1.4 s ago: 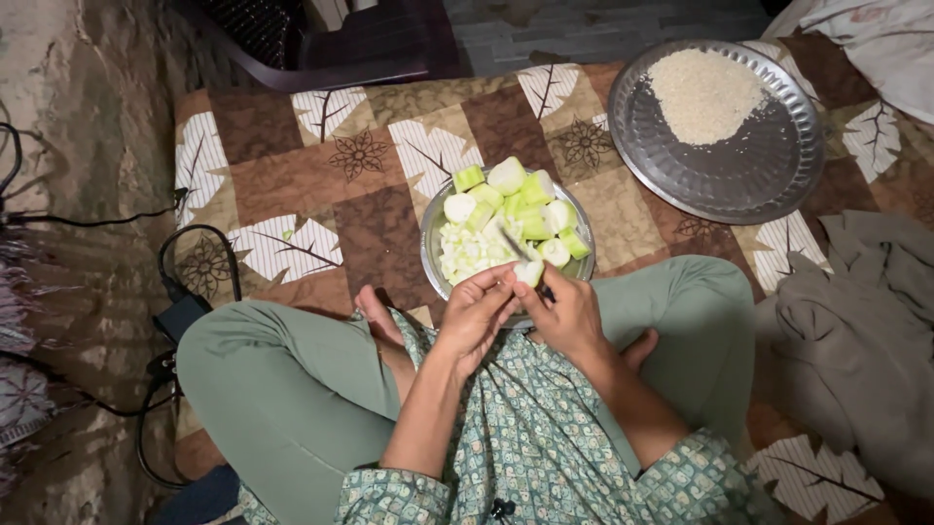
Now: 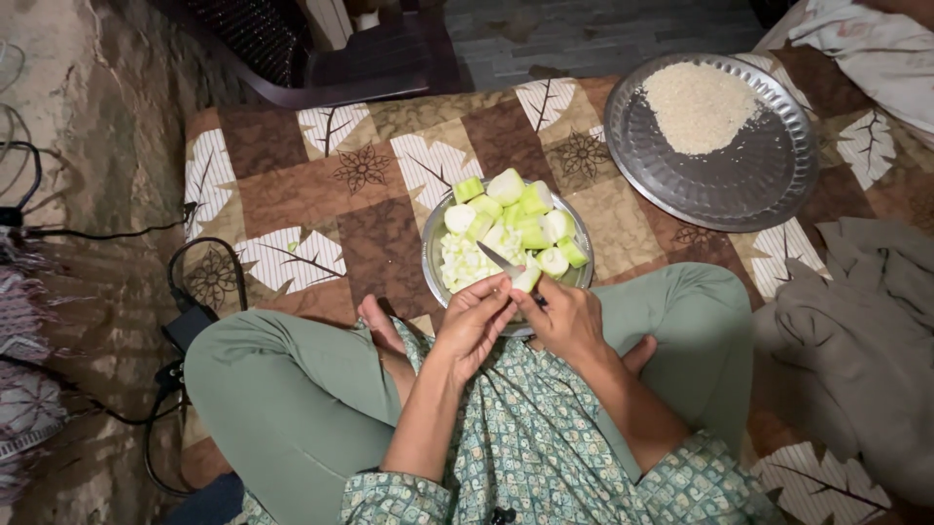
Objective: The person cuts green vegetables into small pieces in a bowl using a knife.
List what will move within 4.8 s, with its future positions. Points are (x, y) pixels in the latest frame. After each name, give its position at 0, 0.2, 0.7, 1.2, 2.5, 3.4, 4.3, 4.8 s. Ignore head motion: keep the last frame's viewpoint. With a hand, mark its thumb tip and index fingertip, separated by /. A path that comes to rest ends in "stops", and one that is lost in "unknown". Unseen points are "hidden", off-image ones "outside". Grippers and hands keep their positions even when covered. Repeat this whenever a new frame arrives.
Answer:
small knife with black handle: (512, 270) (508, 262) (521, 260) (509, 278) (505, 277) (507, 264) (485, 281) (517, 261)
small pale green gourd piece: (527, 279) (513, 273) (507, 281) (518, 289) (510, 285) (510, 284) (510, 286) hidden
left hand: (502, 285)/(515, 274) (492, 274)/(512, 272) (494, 277)/(507, 271) (501, 289)/(510, 283) (498, 289)/(502, 279) (496, 287)/(504, 278) (504, 279)/(508, 283) (494, 277)/(494, 270)
right hand: (516, 292)/(522, 277) (507, 296)/(532, 272) (507, 295)/(537, 284) (507, 302)/(520, 301) (501, 296)/(519, 296) (501, 296)/(527, 281) (501, 301)/(517, 296) (514, 287)/(541, 269)

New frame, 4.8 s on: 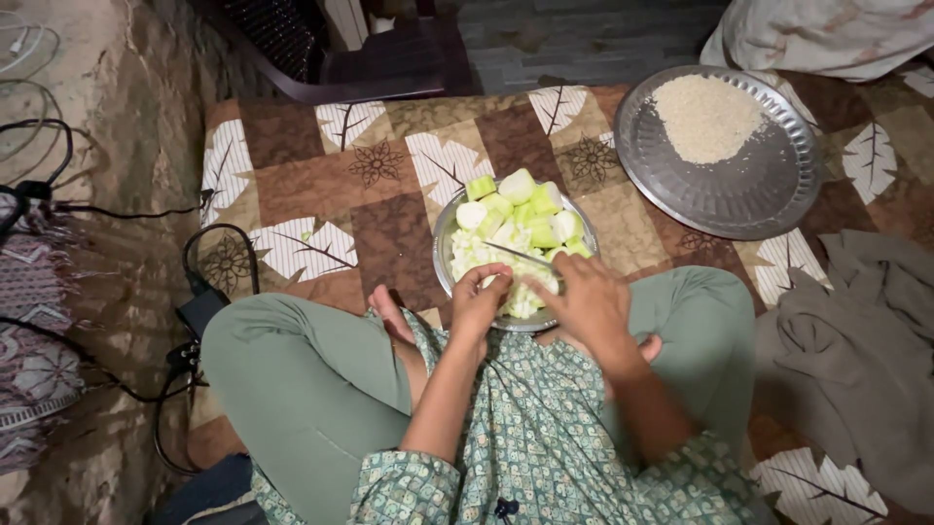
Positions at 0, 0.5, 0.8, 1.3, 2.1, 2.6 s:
small knife with black handle: (531, 260) (593, 236) (540, 276) (534, 267) (546, 251) (544, 240)
round peeled gourd chunk: (565, 258) (565, 258) (565, 258) (552, 262) (531, 268) (541, 274)
left hand: (506, 275)/(506, 268) (500, 274)/(502, 260) (485, 274)/(482, 263) (482, 271)/(482, 263) (516, 267)/(520, 267) (524, 263)/(542, 260)
right hand: (528, 284)/(555, 268) (598, 256)/(618, 253) (553, 290)/(565, 275) (540, 291)/(564, 260) (530, 288)/(540, 246) (517, 296)/(548, 258)

